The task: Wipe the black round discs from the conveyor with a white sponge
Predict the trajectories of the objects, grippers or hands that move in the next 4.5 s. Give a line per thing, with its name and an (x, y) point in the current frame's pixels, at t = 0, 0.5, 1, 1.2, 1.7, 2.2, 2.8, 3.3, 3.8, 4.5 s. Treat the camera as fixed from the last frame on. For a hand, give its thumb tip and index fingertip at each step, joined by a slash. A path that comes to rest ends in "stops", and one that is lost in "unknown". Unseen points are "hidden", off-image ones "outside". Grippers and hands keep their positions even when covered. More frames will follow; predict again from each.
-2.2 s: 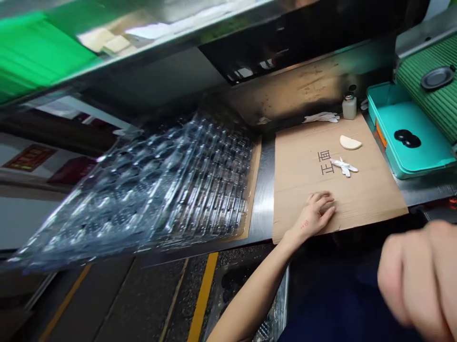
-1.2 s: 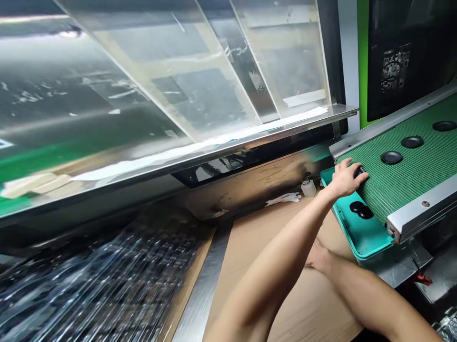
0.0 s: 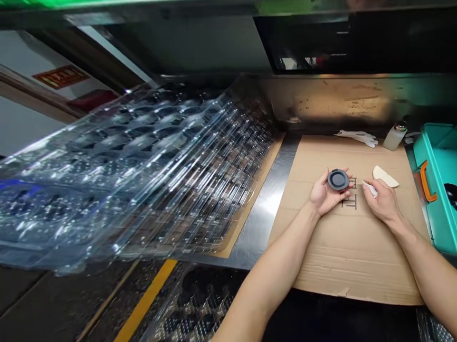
black round disc: (338, 180) (345, 181) (342, 181) (340, 181) (340, 175) (342, 179) (342, 176) (340, 176) (349, 186) (351, 191)
crumpled white cloth: (370, 188) (373, 186) (371, 187) (370, 187) (400, 161) hidden hidden (378, 172) (367, 183) (361, 185)
left hand: (329, 166)/(347, 167) (361, 189)/(340, 159) (357, 187)/(337, 158) (357, 187)/(337, 158) (335, 165)/(346, 166) (342, 166)/(352, 171) (340, 164)/(352, 169) (335, 165)/(349, 165) (348, 170)/(358, 181) (352, 174)/(358, 191)
right hand: (364, 184)/(362, 181) (366, 184)/(364, 182) (364, 184)/(363, 181) (364, 184)/(363, 182) (395, 157)/(392, 156) unknown

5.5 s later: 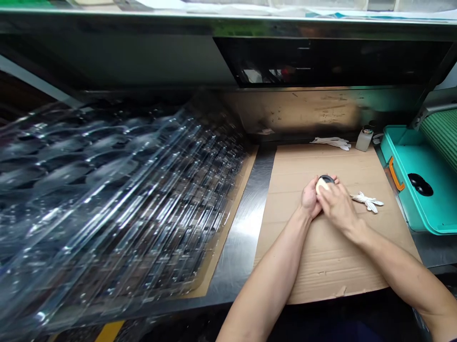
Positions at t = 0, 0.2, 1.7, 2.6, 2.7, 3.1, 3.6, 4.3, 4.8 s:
black round disc: (326, 181) (323, 181) (315, 177) (324, 182) (319, 182) (323, 188) (305, 194) (294, 196) (296, 195)
white half-round sponge: (322, 185) (332, 175) (345, 173) (351, 177) (352, 177) (365, 174) (362, 174) stops
left hand: (320, 177)/(329, 175) (319, 176)/(328, 174) (328, 178)/(311, 162) (340, 186)/(322, 166) (330, 179)/(324, 174) (325, 186)/(321, 185) (308, 195)/(295, 184) (301, 203)/(291, 188) outside
right hand: (325, 189)/(322, 182) (325, 189)/(324, 182) (345, 181)/(341, 176) (347, 182)/(352, 171) (348, 181)/(352, 172) (359, 176)/(364, 172) stops

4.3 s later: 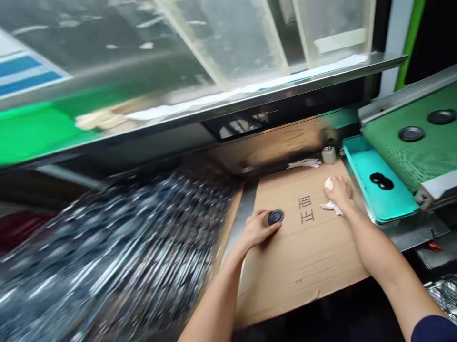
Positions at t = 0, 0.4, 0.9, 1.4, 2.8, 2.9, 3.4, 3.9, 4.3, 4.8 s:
black round disc: (411, 134) (406, 140) (320, 186) (307, 198) (312, 194) (309, 195) (310, 201) (309, 198) (308, 200) (305, 196)
white half-round sponge: (329, 183) (331, 183) (332, 183) (295, 204) (295, 202) (288, 210) (297, 200) (301, 195) (319, 184) (311, 190)
crumpled white cloth: (331, 207) (331, 207) (331, 207) (331, 207) (331, 207) (331, 207) (331, 207) (331, 207) (331, 207) (322, 205)
left hand: (283, 222)/(275, 211) (411, 135)/(393, 134) (323, 181)/(325, 177) (295, 193)/(302, 192) (296, 189)/(305, 189) (296, 190)/(306, 189) (299, 193)/(307, 192) (297, 194)/(305, 193) (296, 192)/(306, 191) (306, 199)/(291, 185)

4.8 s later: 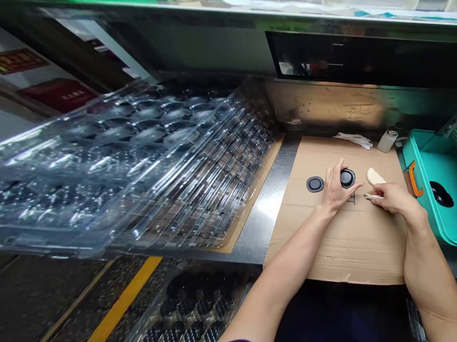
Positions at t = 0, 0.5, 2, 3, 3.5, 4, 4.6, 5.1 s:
black round disc: (346, 178) (346, 179) (349, 192) (349, 194) (350, 194) (345, 186) stops
crumpled white cloth: (373, 197) (373, 177) (359, 188) (361, 189) (361, 188) (375, 173) (374, 175) (381, 180)
left hand: (361, 184)/(348, 162) (364, 184)/(349, 163) (347, 173)/(360, 186) (346, 180)/(360, 188) (346, 179)/(360, 191) (342, 176)/(354, 183) (344, 171)/(358, 184) (341, 164)/(359, 177)
right hand: (373, 199)/(379, 200) (369, 178)/(370, 173) (350, 187)/(351, 190) (355, 190)/(353, 194) (355, 191)/(352, 194) (366, 172)/(364, 171) (366, 172)/(366, 174) (367, 177)/(372, 170)

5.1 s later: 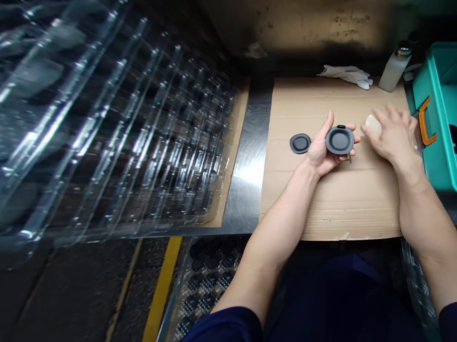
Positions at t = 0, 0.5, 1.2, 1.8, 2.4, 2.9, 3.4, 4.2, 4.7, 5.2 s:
black round disc: (340, 141) (339, 134) (303, 114) (303, 108) stops
black round disc: hidden hidden outside outside outside outside (340, 134) (339, 132) (329, 128) (341, 132)
white half-round sponge: (373, 125) (350, 124) (361, 137) (353, 138) (357, 140) (360, 142) (360, 142) (360, 142) (360, 128) (333, 136)
crumpled white cloth: (383, 133) (388, 143) stops
left hand: (332, 107)/(357, 124) (328, 112)/(346, 123) (322, 95)/(307, 104) (302, 170)/(304, 153) outside outside (333, 122)/(348, 125) (329, 110)/(349, 123) (314, 111)/(334, 118) (330, 120)/(344, 115)
right hand: (368, 125)/(375, 116) (340, 142)/(339, 134) (356, 139)/(359, 139) (347, 147)/(352, 141) unknown

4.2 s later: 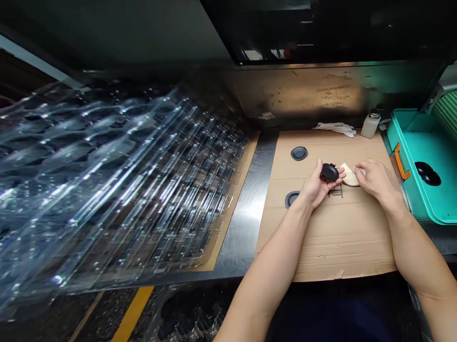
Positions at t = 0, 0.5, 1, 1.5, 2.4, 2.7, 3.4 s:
white half-round sponge: (349, 175) (347, 166) (325, 175) (324, 173) (326, 175) (334, 173) hidden
left hand: (320, 157)/(336, 165) (308, 157)/(324, 162) (321, 163)/(332, 159) (317, 162)/(327, 156) (323, 165)/(328, 156) (322, 163)/(331, 161) (344, 174)/(317, 145)
right hand: (358, 170)/(356, 170) (344, 174)/(344, 167) (325, 181)/(322, 173) (329, 182)/(326, 174) (330, 185)/(326, 177) (338, 185)/(331, 184) (340, 182)/(337, 178)

